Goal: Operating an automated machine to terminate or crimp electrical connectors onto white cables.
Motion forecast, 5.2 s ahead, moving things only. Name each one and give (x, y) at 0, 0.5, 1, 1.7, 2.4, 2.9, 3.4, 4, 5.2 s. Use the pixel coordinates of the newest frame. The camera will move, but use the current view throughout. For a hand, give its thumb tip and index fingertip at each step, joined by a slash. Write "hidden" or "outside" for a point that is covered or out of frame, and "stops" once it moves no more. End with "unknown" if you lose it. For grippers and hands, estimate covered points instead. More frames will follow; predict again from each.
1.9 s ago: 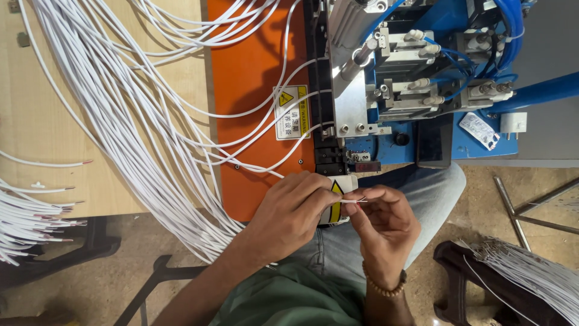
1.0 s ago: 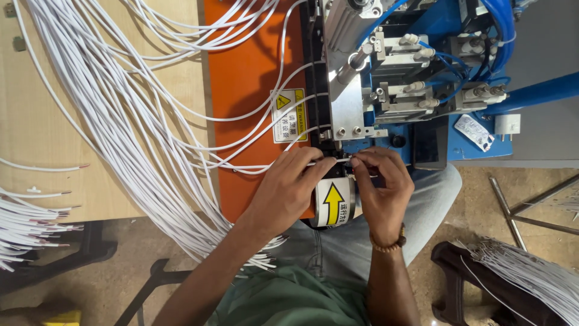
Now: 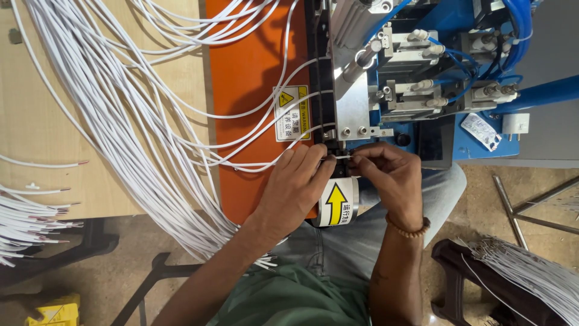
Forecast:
white cable: (333, 158) (335, 159) (329, 157) (306, 129) stops
white cable: hidden hidden hidden hidden (307, 218) (344, 201) (349, 202) (347, 202) (336, 157)
left hand: (322, 176)/(329, 157) (322, 176)/(330, 157) (318, 173)/(326, 156) (288, 165)/(290, 152) (316, 198)/(317, 175) (333, 208)/(337, 191) (339, 220)/(348, 201) (325, 208)/(342, 197) (311, 170)/(325, 152)
right hand: (360, 159)/(356, 153) (360, 154)/(355, 149) (369, 160)/(367, 157) (243, 243)/(237, 237) (315, 229)/(315, 214) (363, 207)/(379, 191) (356, 210)/(369, 197) (356, 208)/(368, 190) (361, 155)/(358, 150)

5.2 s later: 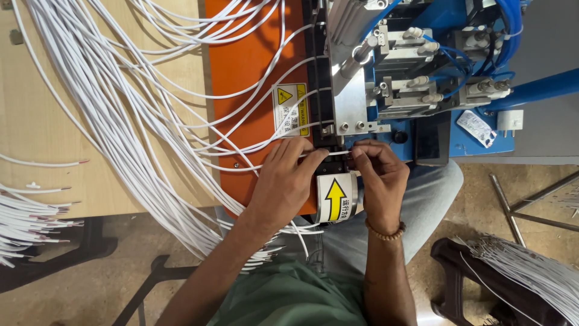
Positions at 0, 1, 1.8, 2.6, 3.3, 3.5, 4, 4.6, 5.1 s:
white cable: (333, 154) (332, 154) (332, 153) (334, 152) (333, 151) (320, 146) (303, 130) stops
white cable: hidden hidden hidden hidden hidden hidden hidden (325, 198) (342, 200)
left hand: (308, 167)/(322, 150) (317, 166)/(325, 152) (318, 167)/(327, 150) (318, 167)/(326, 150) (316, 162)/(324, 148) (311, 149)/(308, 138) (311, 161)/(313, 151) (310, 166)/(309, 151) (338, 200)/(343, 182)
right hand: (358, 152)/(355, 147) (357, 150)/(353, 151) (356, 150)/(352, 146) (358, 146)/(353, 144) (359, 152)/(355, 150) (339, 204)/(340, 197) (285, 248)/(295, 225) (347, 213)/(347, 199) (347, 208)/(365, 188)

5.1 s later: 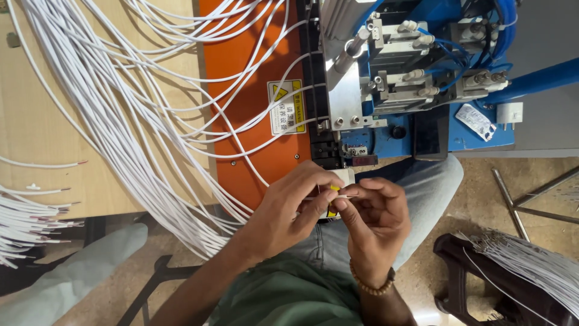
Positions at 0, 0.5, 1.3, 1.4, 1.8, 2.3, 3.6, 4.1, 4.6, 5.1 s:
white cable: (338, 196) (340, 196) (341, 194) (339, 193) (342, 197) (342, 193) (345, 188) (336, 156) (330, 154) (331, 154)
left hand: (333, 196)/(338, 177) (331, 204)/(341, 192) (324, 203)/(339, 185) (324, 202)/(336, 186) (332, 203)/(340, 191) (334, 200)/(338, 191) (336, 191)/(338, 183) (314, 180)/(329, 152) (309, 170)/(319, 152) (311, 168)/(318, 153)
right hand: (343, 203)/(362, 183) (350, 201)/(362, 186) (346, 200)/(359, 187) (345, 201)/(355, 185) (350, 201)/(365, 178) (352, 199)/(365, 197) (364, 192)/(362, 181) (361, 152)/(360, 147) (356, 152)/(353, 148) (357, 153)/(354, 151)

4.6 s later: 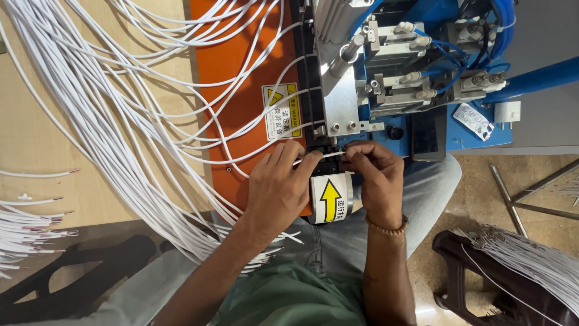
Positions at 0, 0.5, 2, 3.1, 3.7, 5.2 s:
white cable: (327, 156) (328, 155) (297, 133) stops
white cable: hidden hidden (309, 223) (341, 199) (339, 200) (326, 155)
left hand: (306, 172)/(316, 153) (308, 169)/(315, 155) (313, 182)/(316, 159) (328, 204)/(335, 193) (330, 206)/(337, 196) (305, 179)/(316, 154)
right hand: (353, 152)/(350, 148) (354, 153)/(351, 151) (306, 232)/(306, 218) (350, 203)/(362, 191) (347, 202)/(354, 190) (352, 150)/(350, 147)

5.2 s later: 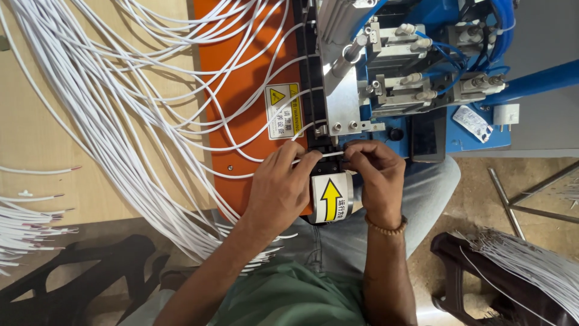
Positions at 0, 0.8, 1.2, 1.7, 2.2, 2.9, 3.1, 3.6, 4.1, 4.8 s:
white cable: (327, 155) (327, 154) (326, 154) (327, 155) (300, 128) stops
white cable: hidden hidden hidden hidden hidden (320, 224) (335, 207) (345, 201) (346, 201) (345, 195)
left hand: (306, 178)/(317, 154) (306, 173)/(315, 154) (309, 171)/(315, 154) (307, 173)/(315, 156) (295, 147)/(292, 130) (329, 205)/(330, 172) (330, 203)/(331, 178) (333, 211)/(345, 198) (335, 210)/(341, 202) (329, 200)/(334, 193)
right hand: (353, 151)/(351, 147) (354, 148)/(350, 150) (353, 153)/(349, 149) (355, 149)/(349, 148) (290, 253)/(286, 235) (315, 231)/(318, 218) (346, 212)/(358, 196) (360, 205)/(380, 190) (351, 205)/(371, 190) (360, 206)/(363, 187)

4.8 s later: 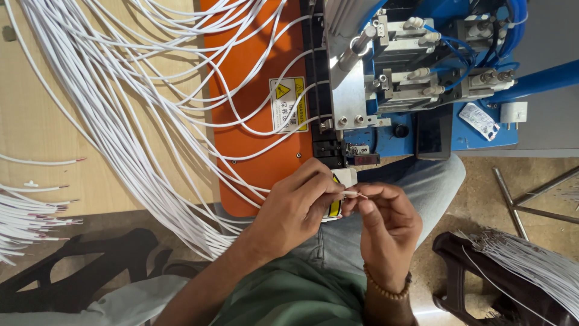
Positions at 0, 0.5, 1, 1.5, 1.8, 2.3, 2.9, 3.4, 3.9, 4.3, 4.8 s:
white cable: (347, 193) (347, 194) (342, 207) (335, 150) stops
left hand: (332, 198)/(336, 190) (334, 198)/(339, 193) (330, 208)/(334, 202) (312, 175)/(329, 148) (321, 171)/(329, 150) (321, 169)/(329, 151) stops
right hand: (363, 203)/(366, 185) (350, 208)/(360, 188) (364, 208)/(359, 203) (354, 150)/(354, 145) (357, 147)/(351, 146) (353, 149)/(349, 148) (355, 145)/(349, 144) (351, 159)/(358, 146) (351, 154)/(350, 150) (355, 148)/(350, 146) (353, 148)/(350, 147)

